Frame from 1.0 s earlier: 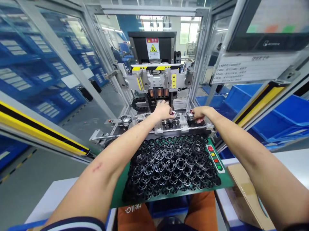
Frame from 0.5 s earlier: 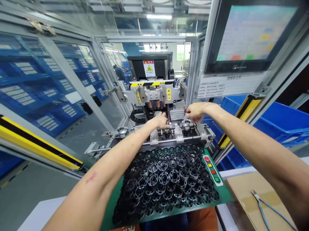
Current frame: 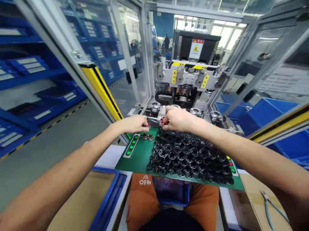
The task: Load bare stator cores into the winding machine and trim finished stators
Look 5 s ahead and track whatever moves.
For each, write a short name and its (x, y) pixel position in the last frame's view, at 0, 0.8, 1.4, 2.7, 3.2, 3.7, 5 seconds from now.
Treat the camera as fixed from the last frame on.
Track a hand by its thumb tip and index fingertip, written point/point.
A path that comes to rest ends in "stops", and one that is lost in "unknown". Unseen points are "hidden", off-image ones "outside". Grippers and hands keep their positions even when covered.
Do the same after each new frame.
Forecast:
stator wound with red copper wire: (178, 119) (143, 141) hidden (142, 142) stops
stator wound with red copper wire: (164, 121) (147, 141) hidden (149, 143) stops
bare black and silver stator core: hidden hidden hidden hidden (137, 165) (135, 157) (153, 102)
bare black and silver stator core: hidden hidden hidden (253, 181) (246, 186) (256, 181) (177, 104)
right hand: (164, 129)/(166, 127) (147, 144)/(148, 142) (174, 130)/(174, 126) (248, 181)/(256, 176) (241, 185)/(247, 181) (249, 184)/(256, 176) (176, 107)/(176, 101)

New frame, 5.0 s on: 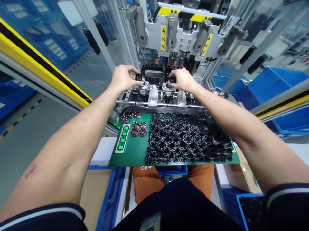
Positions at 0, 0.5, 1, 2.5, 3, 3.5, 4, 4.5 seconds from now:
bare black and silver stator core: (139, 79) (141, 80) (142, 80) (144, 85) stops
bare black and silver stator core: (172, 81) (170, 81) (167, 84) (170, 86) stops
bare black and silver stator core: hidden hidden hidden hidden hidden (137, 159) (136, 161) (131, 156)
bare black and silver stator core: hidden hidden hidden (275, 175) (252, 159) (247, 161) (251, 160) (251, 157)
right hand: (171, 84)/(170, 76) (167, 89)/(167, 81) (168, 94)/(165, 81) (267, 181)/(256, 152) (245, 159)/(248, 153) (240, 161)/(245, 156) (244, 161)/(248, 156) (243, 157)/(248, 151)

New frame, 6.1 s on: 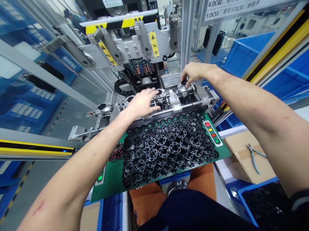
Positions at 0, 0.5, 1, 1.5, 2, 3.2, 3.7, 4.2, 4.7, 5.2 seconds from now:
left hand: (159, 107)/(158, 90) (104, 116)/(102, 105) (102, 117)/(102, 105) (117, 106)/(113, 90) (89, 135)/(87, 119) (132, 195)/(139, 189) (114, 184)/(120, 185) (117, 183)/(125, 183) (117, 184)/(123, 183) (117, 185)/(120, 187)
right hand: (181, 85)/(181, 80) (189, 97)/(181, 85) (187, 95)/(181, 83) (164, 99)/(158, 81) (189, 96)/(183, 82) unknown

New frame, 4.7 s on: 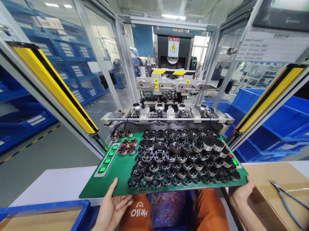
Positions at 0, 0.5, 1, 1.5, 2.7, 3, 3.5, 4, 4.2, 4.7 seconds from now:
left hand: (122, 179)/(126, 182) (124, 178)/(123, 185) (123, 179)/(124, 184) (125, 180)/(127, 180) (125, 181)/(128, 178) (126, 180)/(129, 177) (125, 181)/(130, 176) (126, 181)/(129, 178) (126, 180)/(130, 177) (126, 181)/(131, 176)

